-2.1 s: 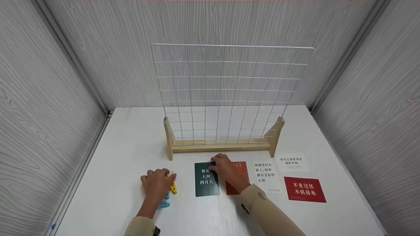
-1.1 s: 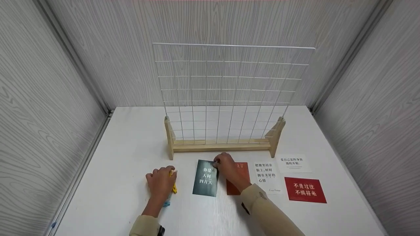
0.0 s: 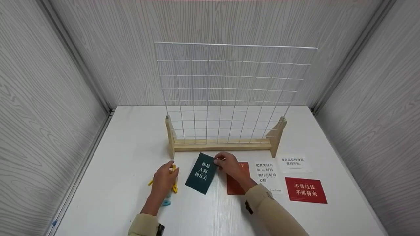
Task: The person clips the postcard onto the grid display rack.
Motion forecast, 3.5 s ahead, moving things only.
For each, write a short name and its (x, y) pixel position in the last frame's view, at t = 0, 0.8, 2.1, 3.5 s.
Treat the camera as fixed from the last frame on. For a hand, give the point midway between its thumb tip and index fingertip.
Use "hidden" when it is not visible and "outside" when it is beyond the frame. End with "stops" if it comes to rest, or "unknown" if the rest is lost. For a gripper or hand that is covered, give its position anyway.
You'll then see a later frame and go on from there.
dark green postcard: (202, 173) (198, 171) (195, 163) (196, 141)
yellow clothespin: (173, 168) (173, 168) (174, 160) (169, 139)
left hand: (174, 161) (174, 161) (173, 153) (168, 133)
right hand: (212, 156) (207, 152) (203, 146) (203, 124)

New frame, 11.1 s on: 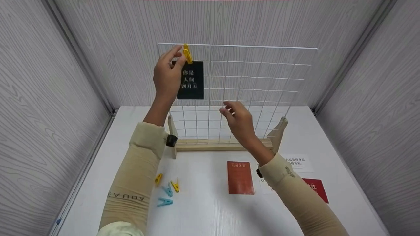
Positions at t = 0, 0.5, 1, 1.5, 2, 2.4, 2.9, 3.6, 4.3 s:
yellow clothespin: (175, 186) (175, 186) (175, 186) (175, 186) (175, 186) (175, 186) (177, 189) (177, 181) (179, 172)

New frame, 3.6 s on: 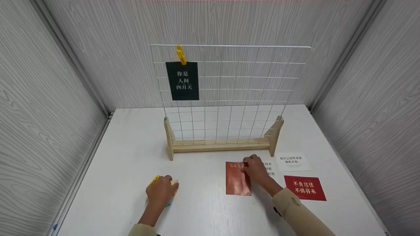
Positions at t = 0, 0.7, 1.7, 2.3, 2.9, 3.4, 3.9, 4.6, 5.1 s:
orange-red postcard: (238, 178) (237, 176) (235, 175) (235, 170) (236, 164) (237, 155) (235, 143) (235, 131) (236, 120)
yellow clothespin: (175, 183) (176, 174) (181, 172) (186, 169) (190, 164) (195, 154) (200, 140) (207, 122) (213, 106)
left hand: (172, 178) (176, 168) (180, 168) (185, 163) (190, 158) (194, 147) (199, 134) (205, 115) (210, 100)
right hand: (239, 161) (242, 159) (241, 156) (242, 151) (243, 145) (243, 137) (243, 126) (244, 114) (246, 103)

